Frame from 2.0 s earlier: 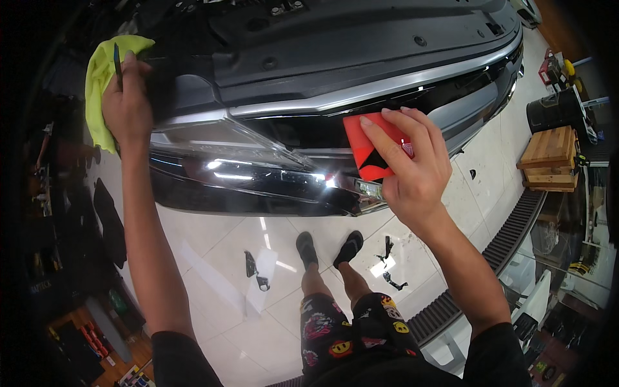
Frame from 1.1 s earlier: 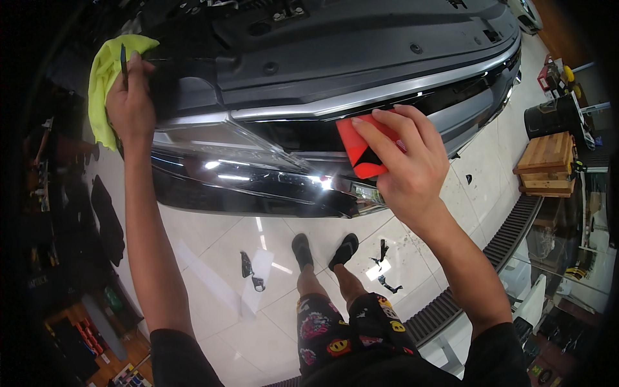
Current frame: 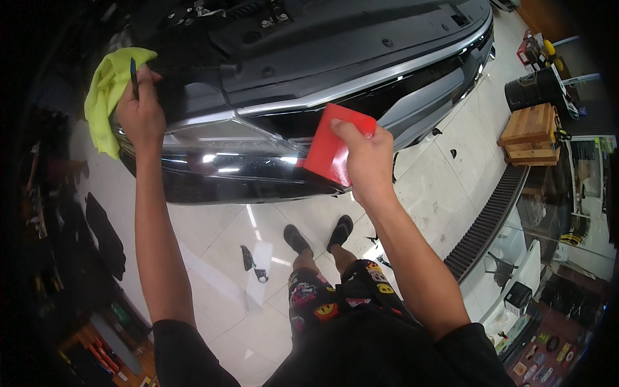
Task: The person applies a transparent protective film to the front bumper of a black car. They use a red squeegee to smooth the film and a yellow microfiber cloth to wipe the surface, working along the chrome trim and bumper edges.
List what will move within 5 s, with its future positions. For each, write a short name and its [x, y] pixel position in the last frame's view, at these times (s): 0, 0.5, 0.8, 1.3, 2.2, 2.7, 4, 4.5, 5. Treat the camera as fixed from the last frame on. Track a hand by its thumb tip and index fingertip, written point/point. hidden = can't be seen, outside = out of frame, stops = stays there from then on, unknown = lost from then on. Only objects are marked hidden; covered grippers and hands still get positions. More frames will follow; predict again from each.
red squeegee: [338, 144] [331, 145] [333, 144] [339, 141] [328, 139] [321, 145] [365, 119] [368, 118] [362, 119]
blue-tipped utility knife: [134, 77] [140, 76] [142, 76] [146, 75] [145, 76] [147, 73] [137, 76] stops
left hand: [144, 68]/[157, 79] [149, 67]/[158, 76] [150, 67]/[160, 75] [154, 65]/[163, 71] stops
right hand: [337, 124]/[336, 124] [330, 124]/[327, 126] [330, 125]/[329, 128] [337, 119]/[335, 122] [344, 119]/[341, 118] [329, 122]/[329, 125] [357, 130]/[338, 113] [361, 132]/[342, 110] [352, 129]/[337, 112]

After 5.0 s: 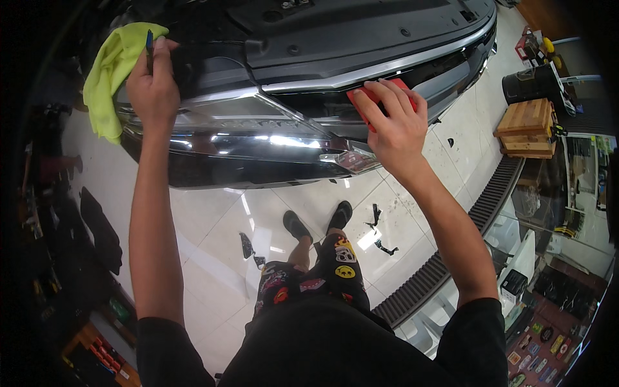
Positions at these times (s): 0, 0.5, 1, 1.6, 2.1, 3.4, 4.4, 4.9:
red squeegee: [382, 103] [375, 100] [368, 93] [371, 106] [373, 92] [376, 89] [379, 85] [388, 99]
blue-tipped utility knife: [150, 51] [160, 50] [167, 48] [162, 48] [168, 47] [169, 48] [165, 47] [137, 59]
left hand: [162, 41]/[175, 45] [170, 41]/[177, 43] [175, 40]/[180, 40] [171, 41]/[177, 39] [176, 40]/[181, 38] [175, 41]/[180, 40] [171, 40]/[177, 39] [152, 48]/[169, 43]
right hand: [370, 112]/[359, 94] [374, 112]/[355, 93] [370, 106]/[351, 86] [362, 112]/[355, 94] [370, 106]/[357, 84] [385, 98]/[372, 81] [385, 97]/[367, 82] [377, 118]/[362, 101]

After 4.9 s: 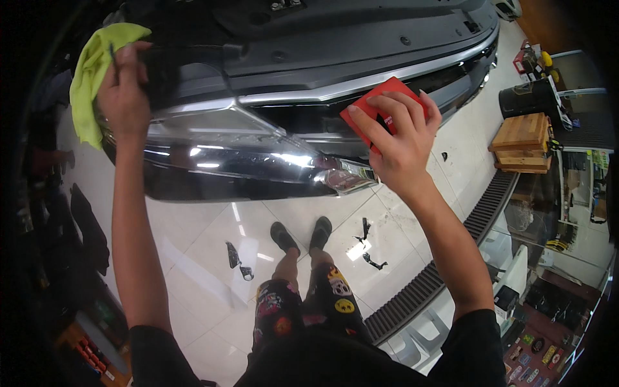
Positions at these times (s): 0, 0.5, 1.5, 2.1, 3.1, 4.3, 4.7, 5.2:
red squeegee: [384, 112] [368, 119] [362, 135] [354, 145] [362, 152] [359, 155] [355, 153] [351, 155]
blue-tipped utility knife: [114, 60] [100, 61] [104, 77] [133, 62] [151, 66] [147, 65] [144, 69] [144, 73]
left hand: [129, 49]/[148, 43] [119, 49]/[137, 41] [122, 58]/[138, 51] [150, 49]/[161, 45] [159, 55]/[167, 45] stops
right hand: [371, 133]/[355, 114] [346, 137]/[348, 107] [360, 109]/[359, 119] [350, 121]/[353, 130] [375, 123]/[370, 130] [372, 128]/[366, 134] [370, 126]/[363, 135] [365, 127]/[365, 138]

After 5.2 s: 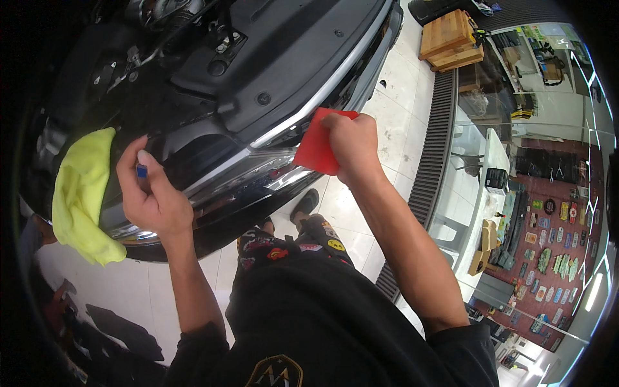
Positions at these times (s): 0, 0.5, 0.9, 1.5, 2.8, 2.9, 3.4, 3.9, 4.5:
red squeegee: [324, 141] [331, 141] [329, 142] [344, 130] [327, 113] [327, 112] [324, 125] [321, 118] [322, 118]
blue-tipped utility knife: [142, 172] [139, 168] [140, 169] [138, 171] [110, 162] [114, 162] [122, 165] stops
left hand: [143, 152]/[144, 136] [144, 149]/[143, 137] [142, 151]/[144, 137] [142, 151]/[142, 135] [119, 149]/[118, 141] [122, 148]/[121, 140] [127, 151]/[128, 142] stops
right hand: [325, 118]/[327, 123] [333, 119]/[331, 122] [328, 120]/[327, 126] [339, 119]/[342, 115] [317, 130]/[311, 117] [318, 129]/[311, 115] [336, 133]/[321, 113] [334, 125]/[318, 111] [335, 120]/[317, 110]

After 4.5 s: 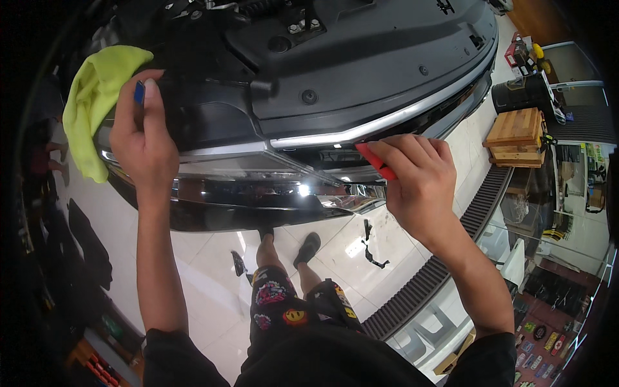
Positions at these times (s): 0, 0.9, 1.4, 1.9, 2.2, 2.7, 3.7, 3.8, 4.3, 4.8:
red squeegee: [379, 161] [389, 150] [384, 154] [388, 151] [378, 154] [381, 149] [386, 162] [386, 162] [397, 162] [390, 164]
blue-tipped utility knife: [139, 99] [148, 96] [136, 89] [116, 80] [109, 80] [140, 87] [128, 105] [124, 109] [134, 101] [130, 101]
left hand: [150, 85]/[161, 72] [156, 87]/[162, 72] [150, 79]/[159, 65] [137, 76]/[147, 61] [132, 77]/[141, 61] [154, 76]/[155, 67] [149, 93]/[154, 69] [147, 94]/[152, 68] [148, 97]/[155, 71] [148, 93]/[152, 63]
right hand: [392, 169]/[379, 148] [404, 157]/[388, 137] [398, 163]/[384, 142] [386, 161]/[377, 153] [391, 154]/[375, 143] [394, 157]/[386, 137] [402, 172]/[381, 144] [404, 172]/[382, 143] [406, 173]/[387, 144] [402, 169]/[383, 143]

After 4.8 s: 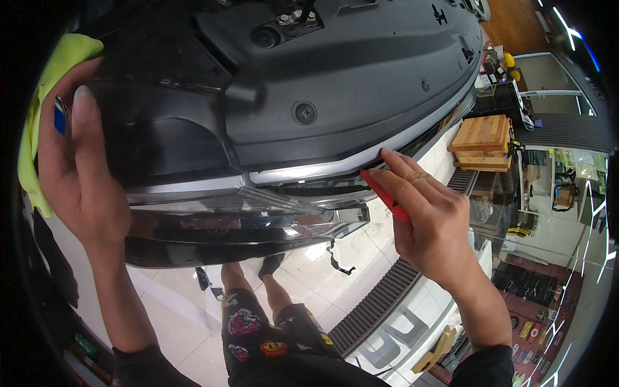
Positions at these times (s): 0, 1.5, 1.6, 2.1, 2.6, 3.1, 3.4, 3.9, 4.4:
red squeegee: [386, 194] [387, 198] [386, 199] [382, 199] [390, 191] [379, 186] [372, 186] [370, 183] [381, 264]
blue-tipped utility knife: [61, 118] [47, 151] [46, 152] [49, 149] [73, 109] [66, 105] [76, 106] [67, 97] [108, 124]
left hand: [82, 104]/[93, 58] [80, 120]/[88, 82] [79, 118]/[88, 81] [78, 118]/[85, 79] [91, 100]/[96, 66] [86, 100]/[92, 61] [91, 98]/[95, 63] [82, 99]/[90, 57] [115, 111]/[104, 76]
right hand: [397, 198]/[382, 171] [390, 206]/[379, 178] [388, 205]/[378, 177] [388, 205]/[376, 174] [400, 203]/[395, 174] [392, 197]/[383, 172] [388, 194]/[379, 170] [388, 200]/[378, 174] [410, 297]/[414, 287]

